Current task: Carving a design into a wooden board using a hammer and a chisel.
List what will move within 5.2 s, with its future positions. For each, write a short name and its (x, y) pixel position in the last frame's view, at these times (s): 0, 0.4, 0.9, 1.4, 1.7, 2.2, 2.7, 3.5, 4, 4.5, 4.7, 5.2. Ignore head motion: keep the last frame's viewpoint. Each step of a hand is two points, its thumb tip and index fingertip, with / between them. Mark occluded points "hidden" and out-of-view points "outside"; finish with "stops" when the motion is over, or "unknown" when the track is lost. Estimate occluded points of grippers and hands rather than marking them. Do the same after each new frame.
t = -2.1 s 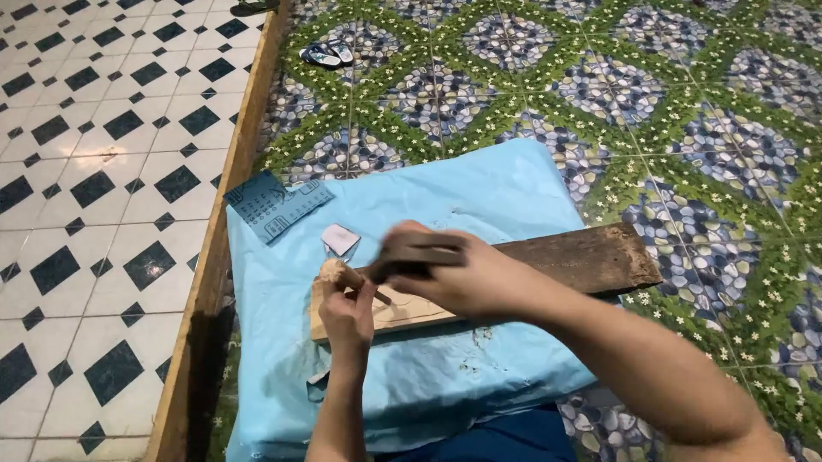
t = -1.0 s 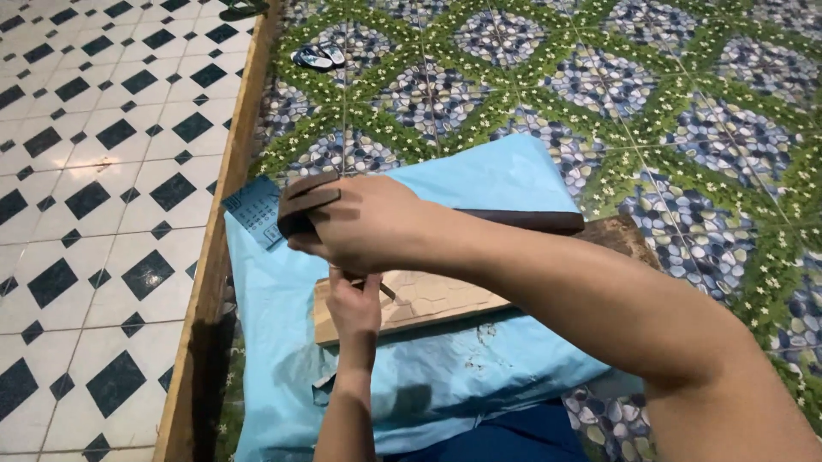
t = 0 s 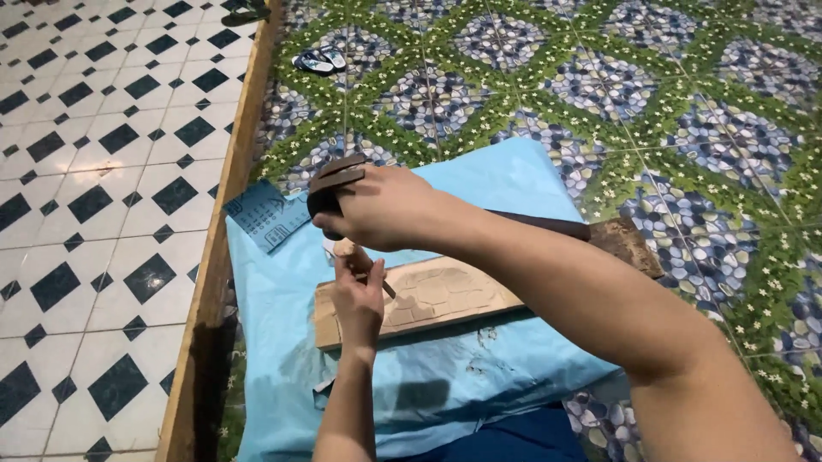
claw hammer with dark handle: (333, 187) (331, 199) (337, 185) (354, 183) (372, 182) (377, 186) (412, 174) (418, 181) (427, 170) (432, 179) (450, 170) (469, 191)
wooden-handled chisel: (365, 267) (371, 268) (376, 260) (383, 258) (386, 256) (392, 253) (399, 253) (403, 249) (407, 251) (408, 249) (410, 250) (422, 256)
left hand: (378, 257)/(362, 261) (386, 259)/(373, 263) (391, 254)/(379, 252) (398, 254)/(386, 253) (399, 253)/(385, 247) (404, 254)/(390, 247) (411, 257)/(399, 248) (422, 256)/(409, 248) (422, 261)/(412, 257) (424, 263)/(415, 259) (422, 264)/(415, 264) (425, 279)/(424, 277)
right hand: (307, 215)/(331, 216) (306, 224)/(337, 223) (317, 217)/(348, 217) (342, 218)/(370, 218) (358, 211)/(388, 210) (358, 210)/(385, 213) (384, 205)/(421, 204) (392, 203)/(425, 199) (401, 191)/(434, 193) (398, 198)/(438, 206) (411, 191)/(443, 198) (431, 202)/(452, 213)

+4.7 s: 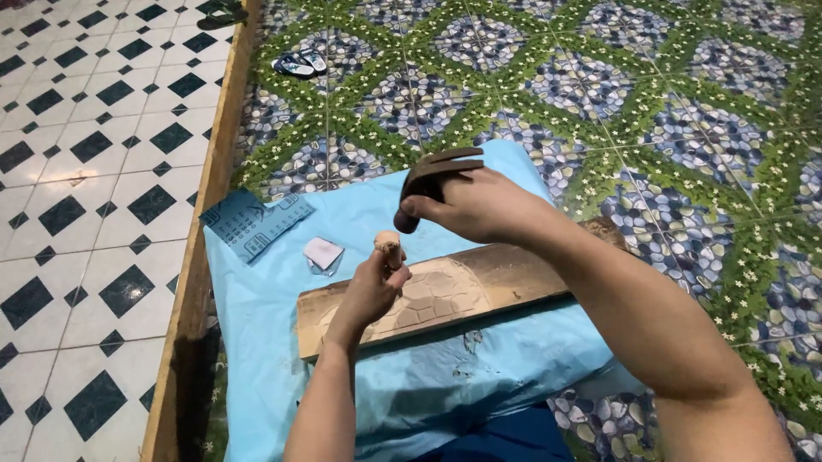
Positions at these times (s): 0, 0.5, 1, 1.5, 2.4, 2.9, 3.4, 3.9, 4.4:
claw hammer with dark handle: (429, 177) (449, 198) (445, 232) (448, 244) (507, 298) (496, 272) (430, 230) (399, 212) (395, 206)
wooden-handled chisel: (393, 257) (406, 261) (400, 275) (402, 273) (396, 270) (405, 267) (395, 266) (385, 274) (399, 272)
left hand: (406, 271)/(398, 270) (410, 285)/(409, 283) (406, 295)/(412, 295) (404, 297)/(410, 293) (418, 284)/(397, 287) (429, 277)/(408, 284) (422, 280)/(401, 284) (404, 280)/(391, 280) (421, 281)/(402, 279)
right hand: (390, 201)/(423, 205) (410, 211)/(433, 220) (409, 252)/(431, 250) (409, 260)/(433, 250) (484, 308)/(475, 285) (462, 289)/(457, 255) (400, 250)/(419, 244) (363, 238)/(379, 228) (362, 241)/(394, 244)

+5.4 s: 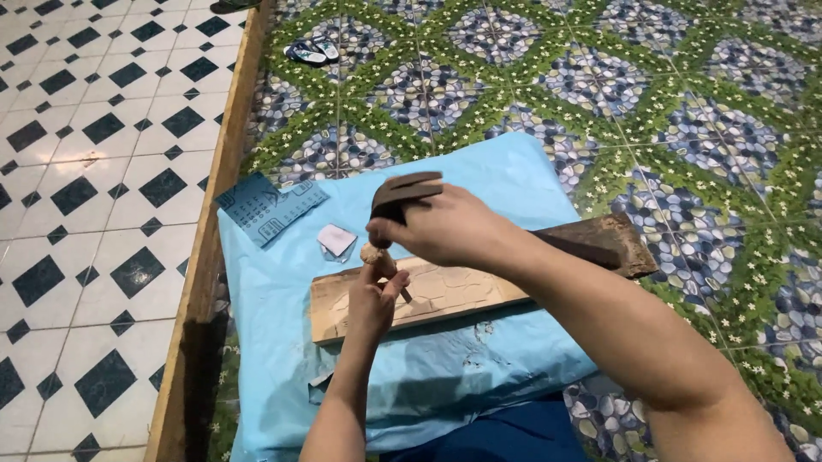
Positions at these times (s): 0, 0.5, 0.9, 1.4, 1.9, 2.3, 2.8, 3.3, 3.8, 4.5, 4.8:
claw hammer with dark handle: (397, 199) (376, 203) (415, 192) (397, 198) (388, 210) (371, 202) (368, 208) (361, 204) (450, 244) (484, 291) (343, 289)
wooden-handled chisel: (387, 269) (391, 275) (399, 261) (392, 265) (383, 272) (377, 271) (378, 273) (369, 275) (292, 300) (330, 323) (321, 330)
left hand: (403, 270)/(393, 269) (402, 272)/(395, 272) (415, 270)/(407, 264) (407, 273)/(399, 267) (392, 270)/(386, 266) (390, 271)/(379, 267) (393, 273)/(380, 271) (381, 274)/(370, 271) (319, 288)/(303, 288) (342, 314)/(333, 311) (357, 315)/(344, 313)
right hand: (360, 228)/(389, 229) (339, 233)/(363, 229) (380, 223)/(405, 224) (363, 224)/(382, 220) (360, 234)/(380, 230) (342, 229)/(362, 224) (341, 231)/(361, 229) (333, 232)/(351, 232) (411, 266)/(407, 252) (447, 302)/(462, 314) (315, 339)/(342, 313)

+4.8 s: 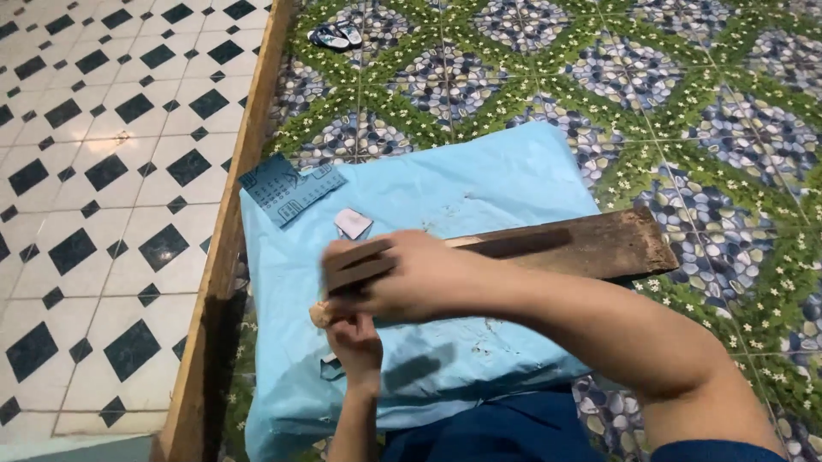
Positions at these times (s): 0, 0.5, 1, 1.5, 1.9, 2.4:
claw hammer with dark handle: (357, 271) (306, 321) (307, 324) (326, 327) (348, 325) (578, 352)
wooden-handled chisel: (334, 312) hidden hidden hidden hidden (381, 257)
left hand: (369, 300)/(357, 297) (367, 305)/(358, 300) (362, 325)/(356, 318) (348, 309)/(346, 300) (341, 307)/(342, 298) (375, 247)/(394, 250)
right hand: (329, 317)/(356, 294) (323, 318)/(338, 307) (307, 333)/(335, 334) (336, 335)/(360, 340) (350, 343)/(365, 334) (561, 344)/(546, 317)

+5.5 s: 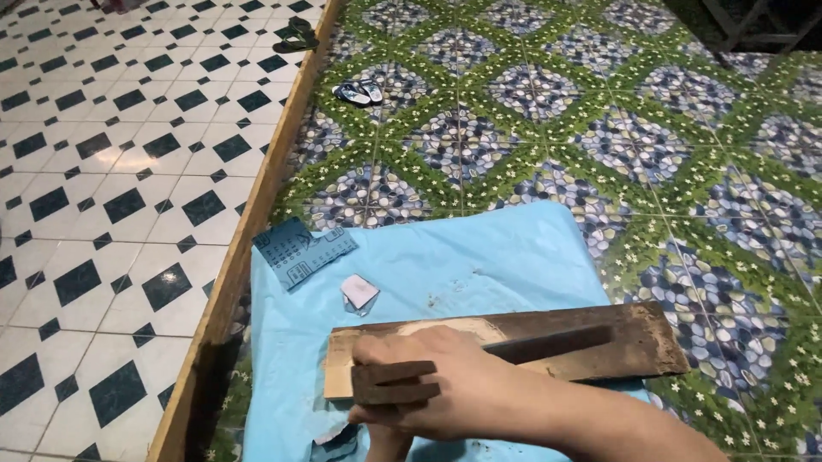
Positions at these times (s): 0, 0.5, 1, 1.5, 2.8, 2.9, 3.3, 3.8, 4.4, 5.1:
claw hammer with dark handle: (389, 382) (604, 373) (658, 425) (655, 398) (433, 337) (442, 326) (554, 348) (559, 353) (473, 365) (486, 357)
wooden-handled chisel: hidden hidden (222, 428) (307, 355) (393, 330) (399, 328) (404, 342) (422, 354) hidden hidden
right hand: (354, 421)/(381, 378) (570, 383)/(567, 367) (662, 399)/(650, 425) (632, 384)/(629, 377) (409, 355)/(429, 342) (412, 352)/(431, 342) (520, 354)/(516, 335) (529, 360)/(520, 334) (434, 382)/(423, 355) (448, 364)/(465, 359)

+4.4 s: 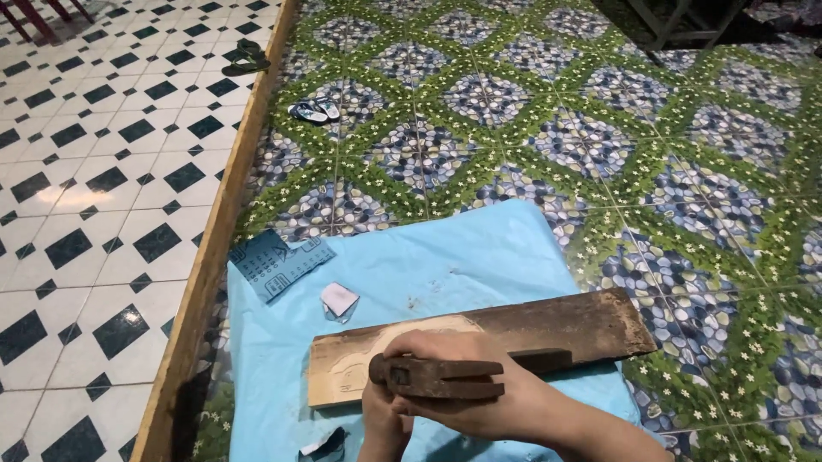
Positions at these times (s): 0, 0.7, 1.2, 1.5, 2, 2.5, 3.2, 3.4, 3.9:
claw hammer with dark handle: (430, 377) (448, 366) (449, 373) (452, 374) (475, 374) (467, 377) (449, 388) (469, 383) (459, 376)
wooden-handled chisel: hidden hidden hidden hidden (410, 376) (404, 379) (400, 381) (399, 381) (392, 369)
left hand: (409, 376)/(397, 353) (414, 378)/(409, 358) (420, 385)/(413, 362) (419, 382)/(415, 357) (416, 387)/(421, 358) (417, 389)/(418, 362) (425, 384)/(433, 374) (412, 388)/(419, 368) (413, 379)/(415, 363)
right hand: (391, 400)/(381, 373) (409, 378)/(428, 370) (411, 391)/(424, 377) (415, 395)/(423, 373) (439, 393)/(443, 368) (431, 399)/(430, 374) (411, 411)/(417, 391) (430, 404)/(436, 379) (420, 402)/(422, 376)

